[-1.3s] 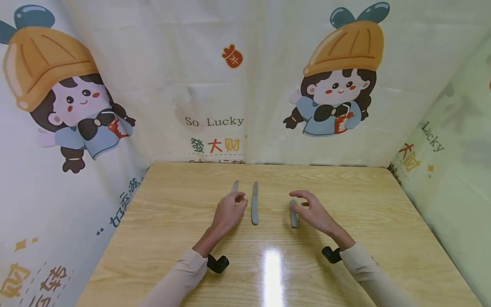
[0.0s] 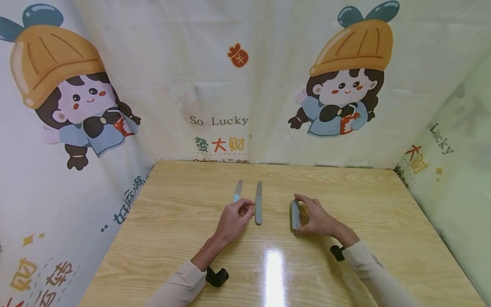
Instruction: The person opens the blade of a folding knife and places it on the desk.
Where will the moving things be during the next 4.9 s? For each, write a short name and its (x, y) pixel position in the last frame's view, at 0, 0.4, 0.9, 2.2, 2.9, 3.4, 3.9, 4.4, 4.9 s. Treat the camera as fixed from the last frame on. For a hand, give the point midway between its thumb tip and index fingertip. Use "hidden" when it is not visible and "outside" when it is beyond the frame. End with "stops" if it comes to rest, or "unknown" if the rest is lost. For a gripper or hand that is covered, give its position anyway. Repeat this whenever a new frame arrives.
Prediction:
gray folding knife: (295, 215) (290, 216) (276, 222) (271, 227) (269, 228) (269, 230) (272, 237) stops
left hand: (254, 208) (264, 210) (277, 218) (271, 225) (269, 226) (267, 221) (268, 229) (266, 228) (264, 229)
right hand: (296, 215) (290, 217) (275, 223) (274, 228) (275, 228) stops

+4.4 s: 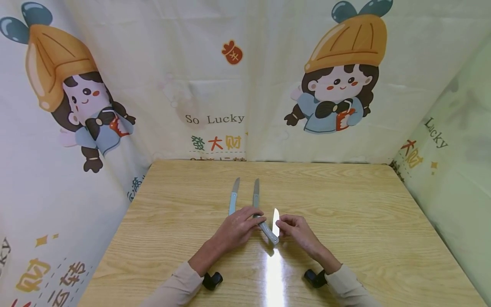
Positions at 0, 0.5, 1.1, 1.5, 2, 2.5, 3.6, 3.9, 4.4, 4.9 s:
gray folding knife: (269, 234) (269, 234) (268, 233) (269, 232) (269, 229) (270, 226) (268, 221) (271, 219) stops
left hand: (263, 225) (261, 226) (258, 227) (257, 230) (256, 233) (257, 236) (260, 236) (264, 233) (268, 233) (270, 234)
right hand: (276, 227) (275, 228) (278, 226) (279, 224) (281, 221) (283, 219) (284, 212) (275, 216) stops

